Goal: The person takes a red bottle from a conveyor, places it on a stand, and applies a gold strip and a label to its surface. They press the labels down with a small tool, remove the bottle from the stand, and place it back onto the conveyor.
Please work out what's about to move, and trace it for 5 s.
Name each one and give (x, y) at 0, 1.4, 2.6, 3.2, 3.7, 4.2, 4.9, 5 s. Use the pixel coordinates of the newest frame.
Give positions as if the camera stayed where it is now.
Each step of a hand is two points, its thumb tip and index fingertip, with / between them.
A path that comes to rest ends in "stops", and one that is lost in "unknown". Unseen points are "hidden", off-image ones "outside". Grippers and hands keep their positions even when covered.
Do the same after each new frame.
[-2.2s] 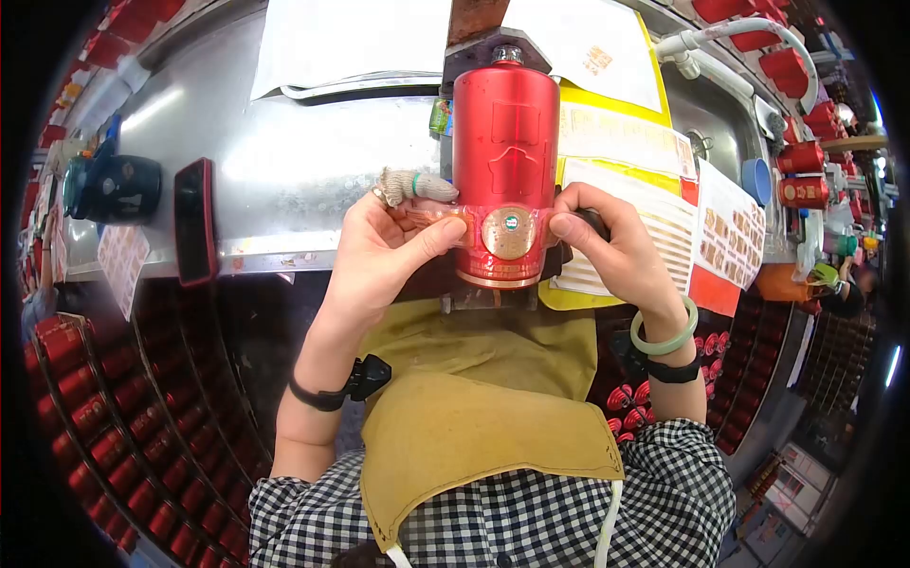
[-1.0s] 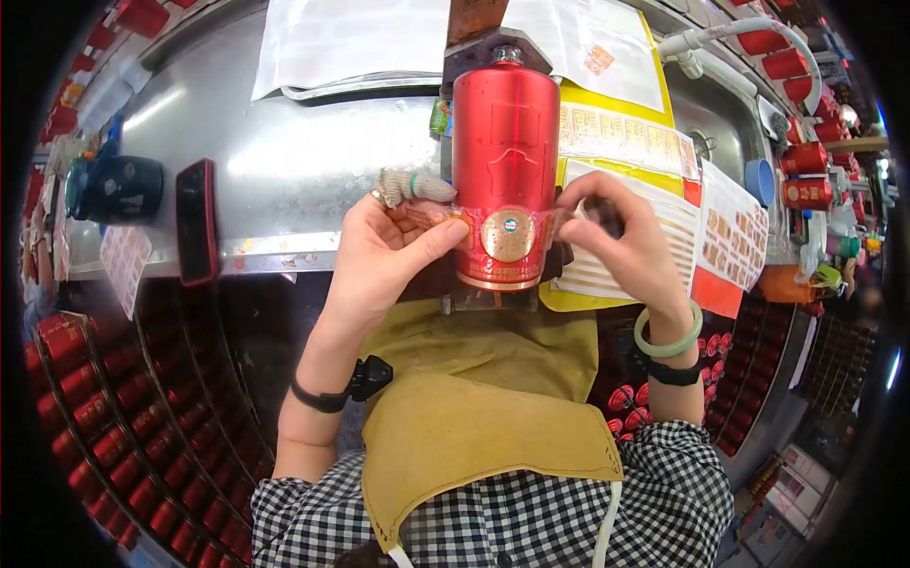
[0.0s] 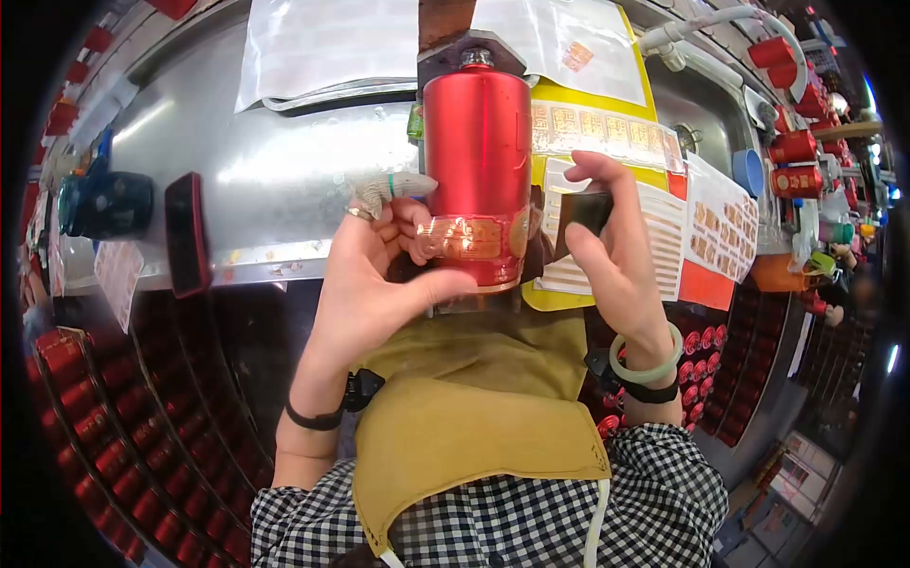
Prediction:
small dark scraper: (583, 220) (578, 226) (563, 243) (567, 239) (558, 244) (559, 243) (571, 237) (572, 238)
left hand: (471, 278)/(426, 197) (467, 269)/(428, 159) (469, 254)/(424, 154) (436, 229)/(425, 154) (459, 256)/(422, 161) (455, 257)/(420, 162) (466, 293)/(451, 250) (460, 284)/(454, 258)
right hand: (567, 221)/(581, 162) (536, 228)/(539, 173) (506, 263)/(529, 183) (514, 251)/(525, 184) (492, 276)/(524, 185) (491, 275)/(523, 186) (530, 232)/(526, 190) (530, 234)/(528, 190)

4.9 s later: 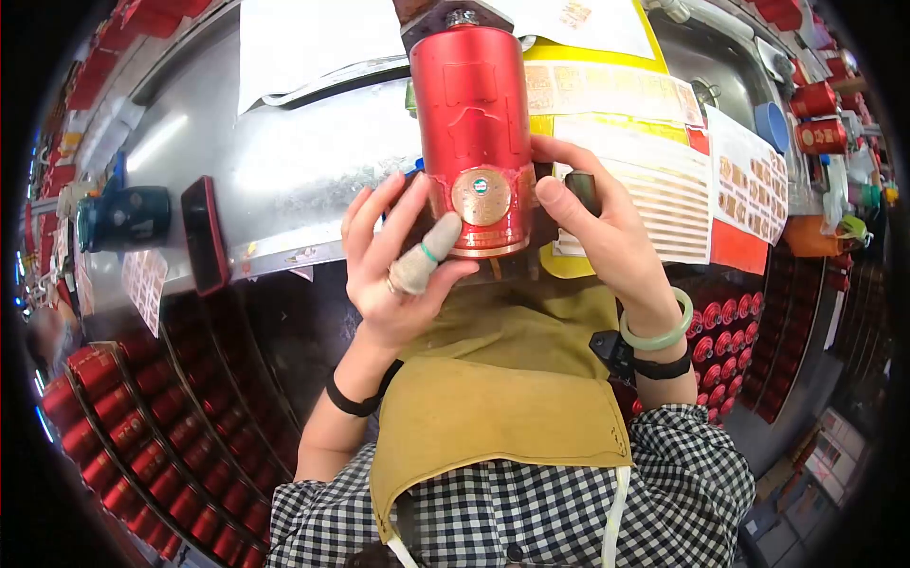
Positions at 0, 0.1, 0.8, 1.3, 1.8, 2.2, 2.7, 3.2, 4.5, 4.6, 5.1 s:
small dark scraper: (582, 193) (582, 195) (571, 201) (570, 200) (576, 197) (579, 200) (574, 202) (588, 218) (556, 221) (553, 226) (586, 190)
left hand: (475, 261)/(452, 217) (469, 253)/(456, 225) (452, 222)/(410, 144) (452, 221)/(411, 137) (449, 240)/(415, 162) (452, 235)/(459, 227) (457, 239)/(467, 231) (491, 242)/(517, 228) (436, 202)/(420, 121) (438, 201)/(418, 119) (426, 201)/(414, 171)
right hand: (534, 190)/(529, 149) (533, 192)/(531, 149) (508, 233)/(527, 151) (508, 230)/(526, 149) (522, 207)/(530, 149) (527, 203)/(526, 158) (517, 218)/(532, 152) (605, 194)/(595, 157) (487, 238)/(562, 105) (490, 238)/(563, 108) (523, 198)/(540, 121)

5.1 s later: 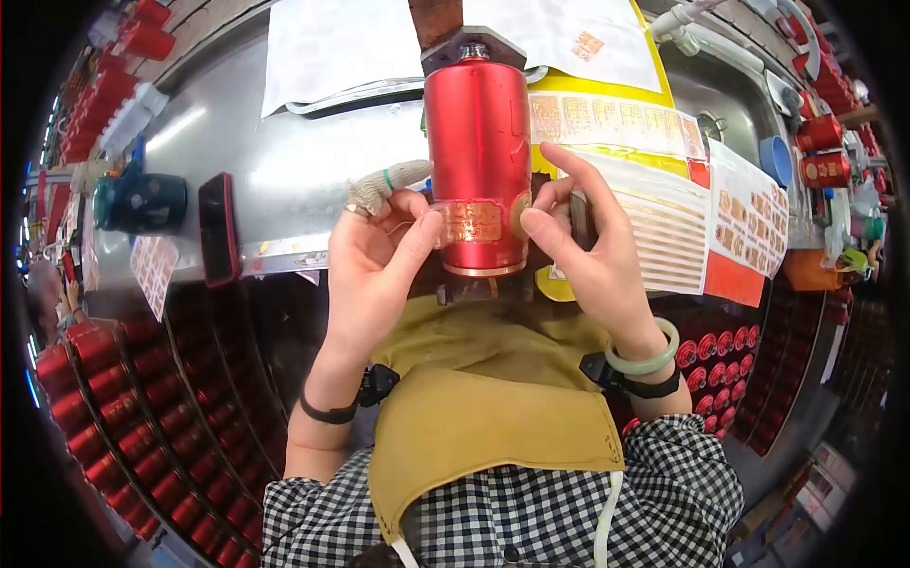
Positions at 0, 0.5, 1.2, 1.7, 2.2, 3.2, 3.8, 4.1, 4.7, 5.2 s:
gold label with round emblem: (491, 220) (480, 221) (480, 222) (476, 221) (473, 220) (483, 219) (476, 219) (478, 221) (486, 220) (464, 219)
small dark scraper: (580, 219) (569, 207) (567, 205) (560, 204) (556, 203) (565, 208) (557, 207) (558, 208) (587, 213) (569, 222)
left hand: (433, 220)/(424, 191) (399, 203)/(415, 191) (439, 213)/(419, 173) (435, 210)/(420, 183) (435, 210)/(417, 191) (523, 276)/(465, 186) (423, 197)/(435, 159) (435, 199)/(426, 140) (495, 265)/(438, 181) (491, 286)/(434, 177)
right hand: (522, 223)/(543, 152) (511, 217)/(529, 143) (509, 215)/(526, 139) (492, 217)/(518, 140) (482, 214)/(519, 134) (514, 205)/(535, 143) (489, 215)/(527, 140) (494, 218)/(528, 140) (545, 200)/(548, 194) (513, 226)/(528, 198)

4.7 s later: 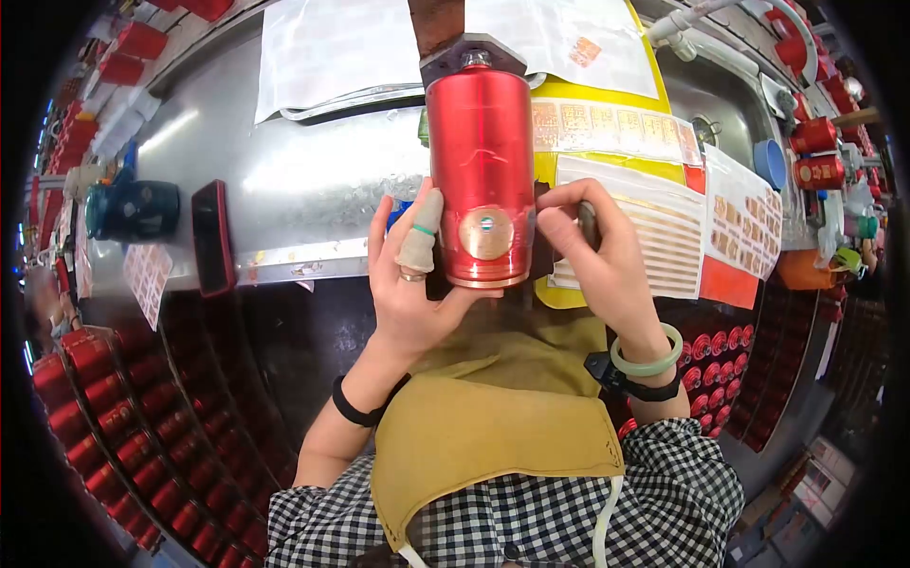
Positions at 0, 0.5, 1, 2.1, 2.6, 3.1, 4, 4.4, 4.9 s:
gold label with round emblem: (486, 231) (465, 231) (467, 233) (483, 236) (481, 232) (481, 232) (485, 232) stops
small dark scraper: (587, 224) (570, 235) (565, 230) (590, 229) (585, 228) (580, 227) (579, 226) (583, 223) (573, 219)
left hand: (495, 275)/(439, 194) (492, 297)/(434, 188) (512, 293)/(446, 167) (452, 226)/(423, 148) (464, 235)/(424, 150) (465, 235)/(423, 145) (473, 218)/(428, 140) (470, 218)/(428, 141) (492, 235)/(442, 142)
right hand: (547, 212)/(549, 206) (515, 238)/(529, 210) (519, 235)/(526, 209) (521, 233)/(531, 203) (533, 229)/(537, 209) (531, 223)/(535, 208) (530, 222)/(534, 209) (544, 213)/(543, 201) (519, 227)/(535, 200)

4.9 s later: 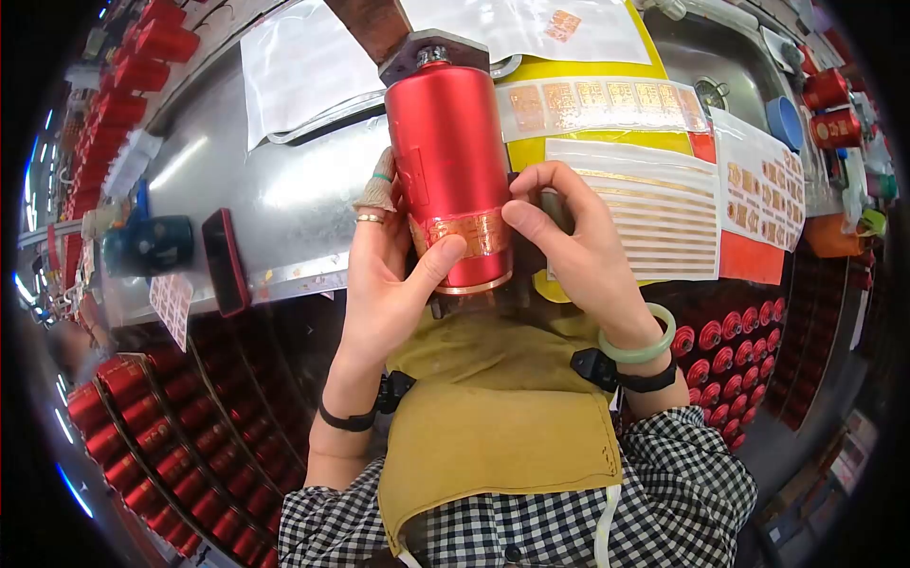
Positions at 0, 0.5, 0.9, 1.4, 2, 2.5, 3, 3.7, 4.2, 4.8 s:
small dark scraper: (556, 210) (542, 214) (558, 244) (551, 233) (547, 228) (558, 222) (548, 211) (575, 203) (571, 197) (563, 181)
left hand: (462, 239)/(405, 149) (461, 235)/(404, 149) (485, 238)/(404, 151) (466, 230)/(412, 148) (470, 230)/(403, 143) (478, 226)/(402, 145) (489, 230)/(407, 147) (502, 299)/(443, 195) (464, 282)/(450, 254) (476, 256)/(470, 209)
right hand: (493, 226)/(514, 193) (489, 223)/(507, 199) (544, 228)/(546, 205) (515, 227)/(528, 212) (506, 219)/(531, 202) (522, 208)/(539, 200) (555, 203)/(556, 172) (579, 181)/(578, 160) (575, 187)/(572, 154) (577, 179)/(581, 125)

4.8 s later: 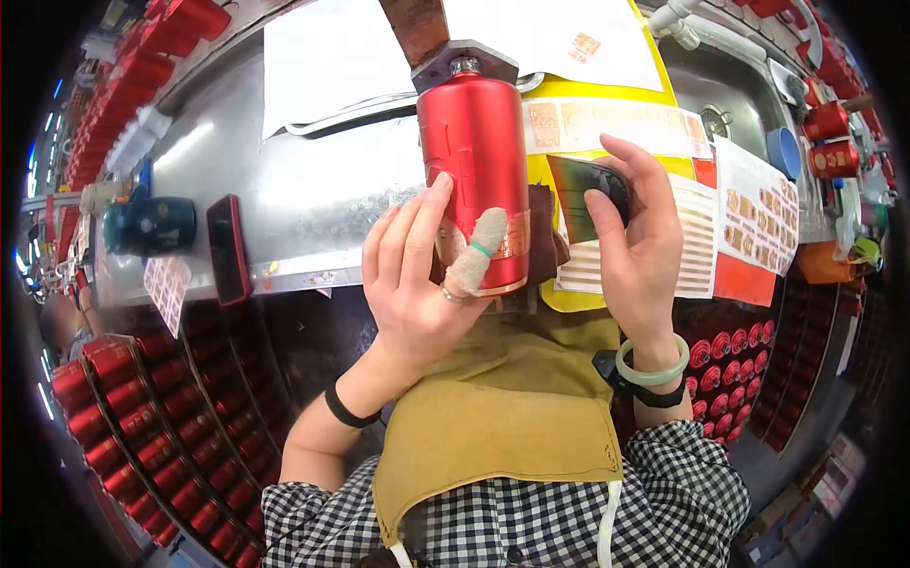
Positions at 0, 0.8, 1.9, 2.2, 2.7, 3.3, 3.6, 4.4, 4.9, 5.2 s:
gold label with round emblem: (479, 237) (463, 238) (462, 238) (468, 238) (481, 237) (497, 237) (479, 236) (495, 236) (487, 240) (497, 234)
small dark scraper: (583, 196) (494, 212) (518, 218) (543, 170) (465, 260) (557, 186) (484, 288) (469, 297) (463, 198) (571, 191)
left hand: (494, 261)/(496, 215) (490, 276)/(436, 198) (485, 271)/(464, 208) (487, 273)/(420, 194) (499, 264)/(408, 185) (485, 272)/(463, 224) (474, 271)/(418, 205) (478, 267)/(417, 196) (491, 271)/(408, 193) (483, 272)/(420, 190)
right hand: (595, 195)/(604, 146) (530, 243)/(516, 230) (543, 248)/(524, 246) (555, 202)/(542, 185) (499, 261)/(478, 246) (580, 188)/(575, 162) (522, 291)/(488, 272) (512, 300)/(491, 293) (502, 189)/(486, 162) (575, 196)/(575, 174)

